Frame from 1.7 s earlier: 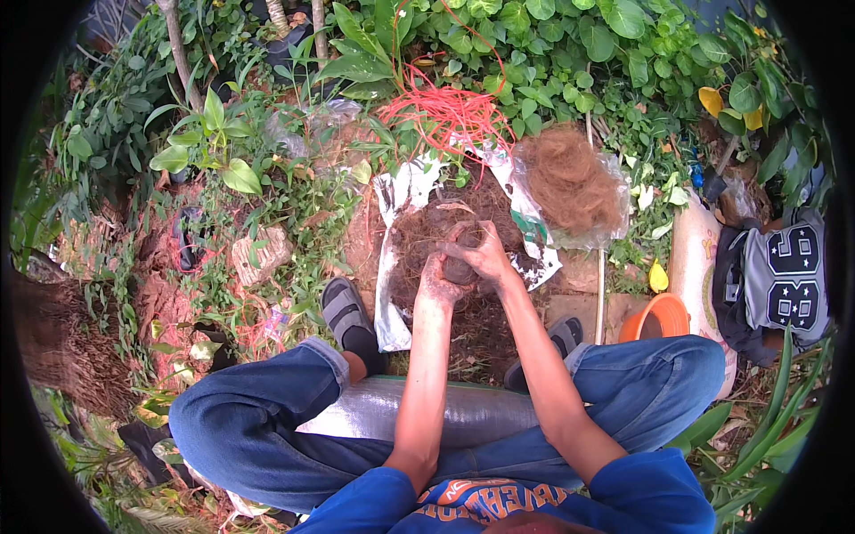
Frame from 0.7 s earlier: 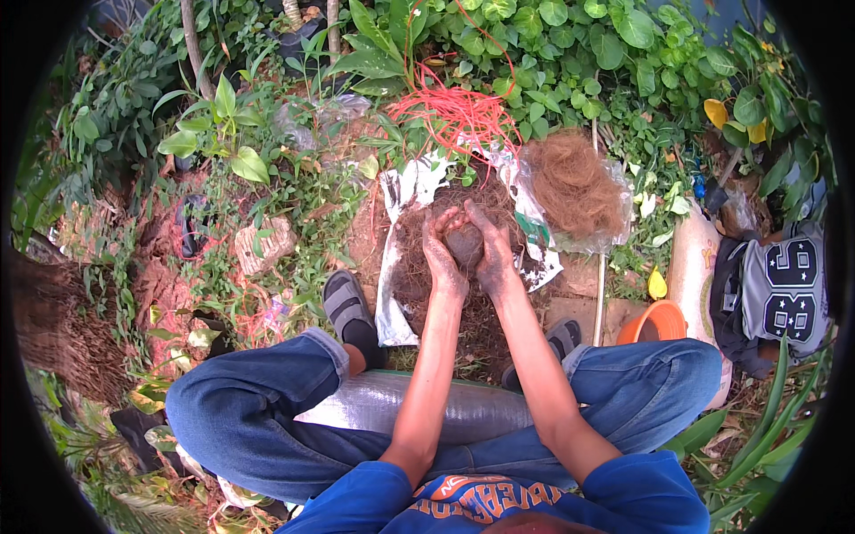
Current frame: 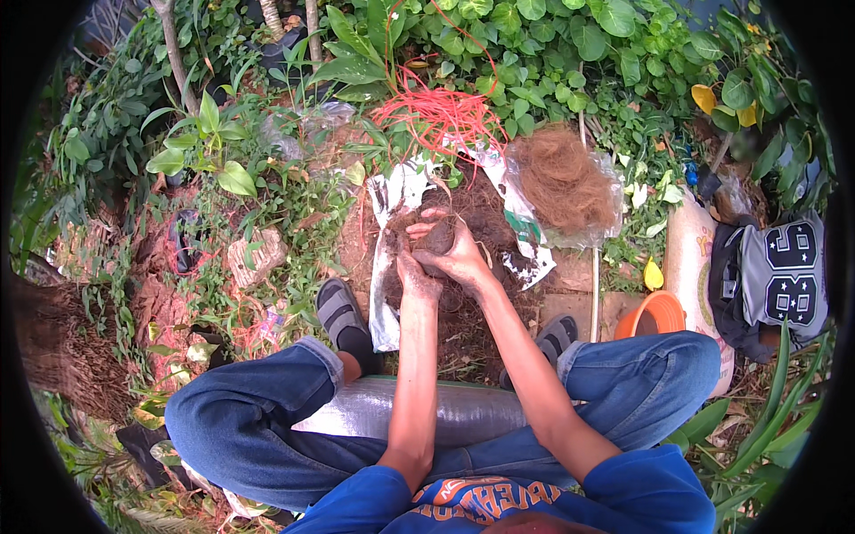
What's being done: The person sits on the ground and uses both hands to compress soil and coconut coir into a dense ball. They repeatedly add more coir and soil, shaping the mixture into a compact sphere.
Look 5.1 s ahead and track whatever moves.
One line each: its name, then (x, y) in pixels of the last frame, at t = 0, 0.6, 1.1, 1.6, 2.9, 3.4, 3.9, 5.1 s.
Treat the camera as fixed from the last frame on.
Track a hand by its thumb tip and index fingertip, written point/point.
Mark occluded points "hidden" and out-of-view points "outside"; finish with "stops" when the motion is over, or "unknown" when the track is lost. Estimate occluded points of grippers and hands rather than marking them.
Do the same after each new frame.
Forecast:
dark soil and coir ball: (436, 240) (443, 238) (405, 231) (422, 230) (419, 227) (419, 226) (411, 225) (432, 197)
left hand: (397, 234)/(423, 223) (405, 236)/(425, 220) (383, 225)/(406, 212) (399, 224)/(420, 210) (399, 223)/(414, 205) (401, 219)/(415, 204) (396, 221)/(409, 206) (414, 185)/(436, 172)
right hand: (413, 256)/(427, 216) (419, 239)/(435, 225) (456, 233)/(455, 219) (444, 273)/(476, 244) (467, 255)/(489, 241) (500, 253)/(509, 256) (456, 250)/(465, 238) (452, 265)/(460, 254)

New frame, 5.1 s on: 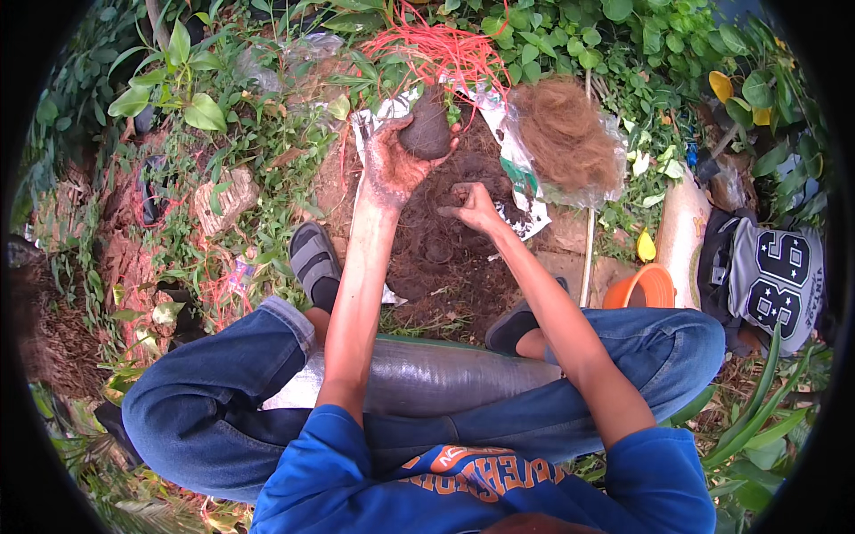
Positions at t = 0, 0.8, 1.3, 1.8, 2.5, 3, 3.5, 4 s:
dark soil and coir ball: (426, 133) (425, 180) (416, 180) (407, 176) (398, 181) (427, 170) (431, 182) (423, 183)
left hand: (406, 118)/(431, 107) (401, 168)/(427, 155) (392, 171)/(418, 157) (379, 167)/(406, 151) (378, 173)/(384, 155) (398, 179)/(407, 165) (395, 175)/(411, 163) (395, 169)/(419, 167)
right hand: (439, 213)/(448, 201) (445, 198)/(447, 175) (426, 247)/(412, 227) (439, 208)/(437, 190) (392, 198)/(401, 150) (401, 181)/(442, 141) (409, 182)/(434, 150) (407, 196)/(420, 145)

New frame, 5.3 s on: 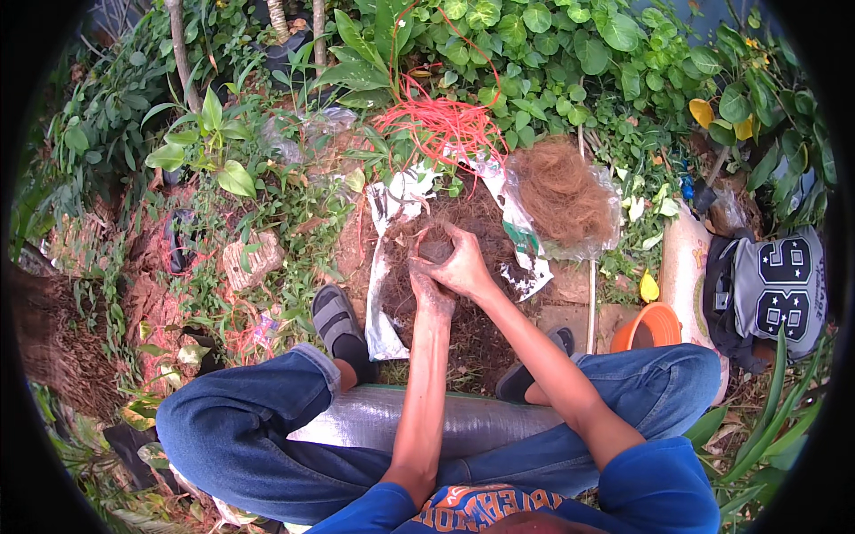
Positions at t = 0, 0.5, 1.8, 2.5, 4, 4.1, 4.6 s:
dark soil and coir ball: (436, 248) (439, 256) (464, 246) (463, 237) (436, 241) (430, 257) (448, 262)
left hand: (410, 244)/(427, 232) (417, 255)/(434, 248) (444, 229)/(440, 210) (486, 248)/(450, 207) (384, 240)/(418, 221) (377, 246)/(416, 225) (393, 253)/(423, 227)
right hand: (417, 258)/(427, 235) (420, 271)/(421, 249) (456, 218)/(464, 210) (475, 204)/(475, 202) (423, 253)/(434, 216) (424, 245)/(430, 226) (430, 244)/(438, 223)

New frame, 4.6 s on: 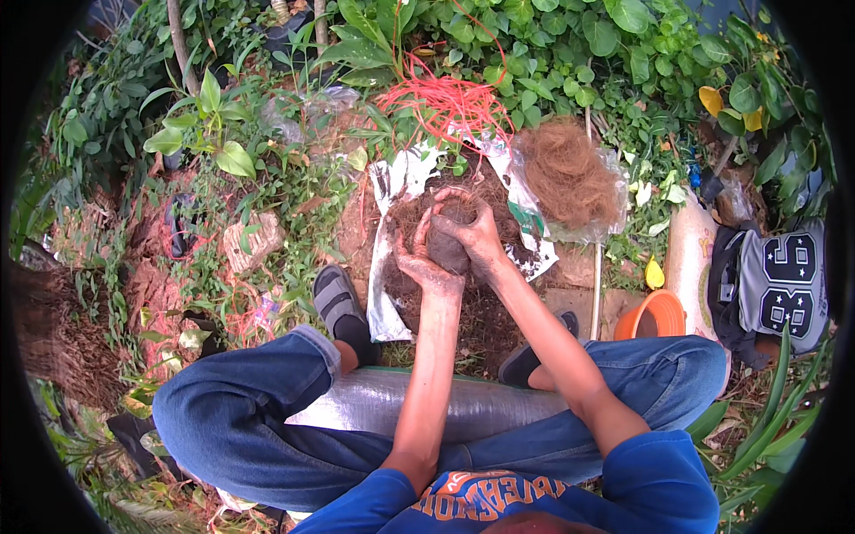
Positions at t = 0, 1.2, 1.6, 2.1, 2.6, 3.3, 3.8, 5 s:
dark soil and coir ball: (450, 242) (447, 254) (449, 239) (451, 238) (453, 248) (430, 235) (418, 230) (441, 231)
left hand: (394, 232)/(425, 206) (401, 241)/(436, 216) (416, 223)/(436, 206) (424, 223)/(450, 205) (425, 228)/(442, 222) (392, 231)/(411, 213) (384, 232)/(400, 209) (415, 210)/(435, 200)
right hand: (432, 223)/(440, 201) (429, 240)/(437, 232) (443, 219)/(442, 210) (483, 183)/(470, 184) (434, 235)/(443, 232) (416, 248)/(416, 209) (412, 254)/(409, 207) (434, 212)/(433, 182)

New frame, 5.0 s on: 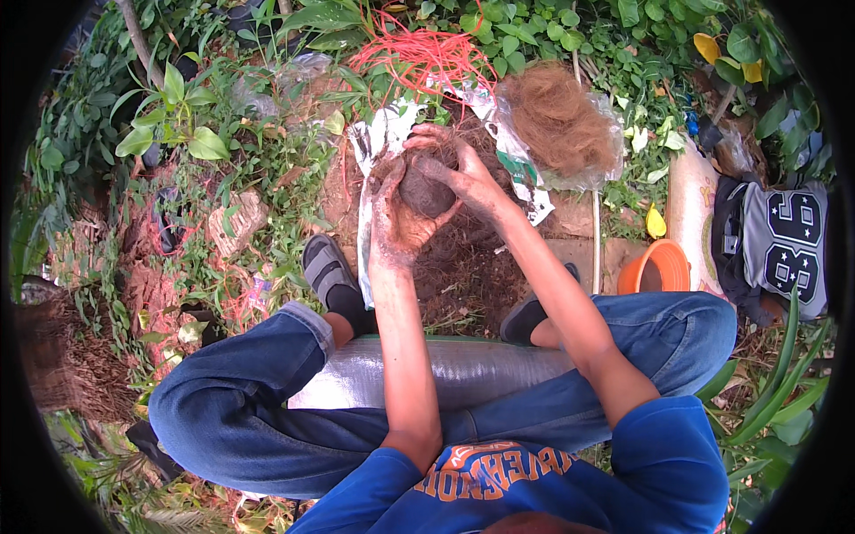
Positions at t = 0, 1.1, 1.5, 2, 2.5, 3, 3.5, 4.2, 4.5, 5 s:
dark soil and coir ball: (427, 186) (371, 177) (358, 182) (365, 183) (370, 184) (396, 186) (419, 187) (449, 182) (455, 178) (447, 178)
loose clump of dark coir fibre: hidden (433, 205) (433, 205) (436, 215) (439, 196) (414, 179) (431, 174) hidden hidden hidden
left hand: (397, 166)/(420, 154) (340, 180)/(362, 153) (328, 188)/(347, 160) (335, 187)/(352, 159) (343, 188)/(357, 162) (367, 176)/(393, 152) (416, 179)/(404, 158) (479, 198)/(442, 160) (484, 196)/(442, 160) (459, 185)/(433, 159)
right hand: (417, 166)/(416, 136) (446, 244)/(441, 238) (431, 266)/(430, 260) (460, 217)/(459, 203) (484, 182)/(487, 170) (445, 167)/(444, 155) (447, 152)/(461, 145) (432, 177)/(444, 160) (439, 168)/(453, 154) (444, 165)/(452, 140)

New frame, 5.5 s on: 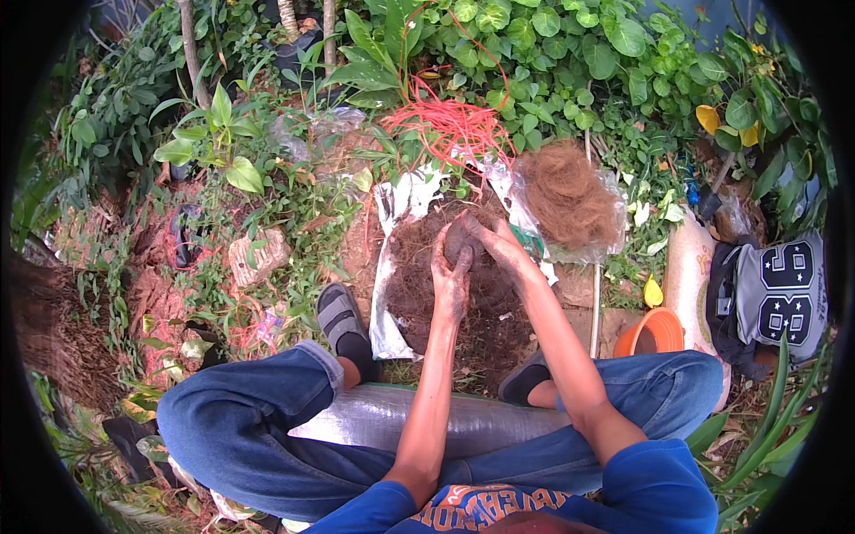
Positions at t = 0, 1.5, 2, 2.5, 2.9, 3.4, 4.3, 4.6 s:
dark soil and coir ball: (464, 242) (430, 273) (428, 267) (432, 263) (434, 266) (441, 272) (454, 277) (455, 276)
left hand: (469, 250)/(450, 226) (405, 261)/(426, 251) (410, 251)/(425, 237) (406, 253)/(426, 240) (407, 260)/(424, 247) (420, 254)/(436, 246) (439, 260)/(458, 251) (439, 258)/(462, 249)
right hand: (464, 215)/(460, 219) (420, 292)/(415, 258) (418, 284)/(423, 237) (417, 276)/(430, 243) (421, 270)/(428, 252) (427, 264)/(430, 257) (461, 280)/(433, 261) (474, 275)/(442, 255)

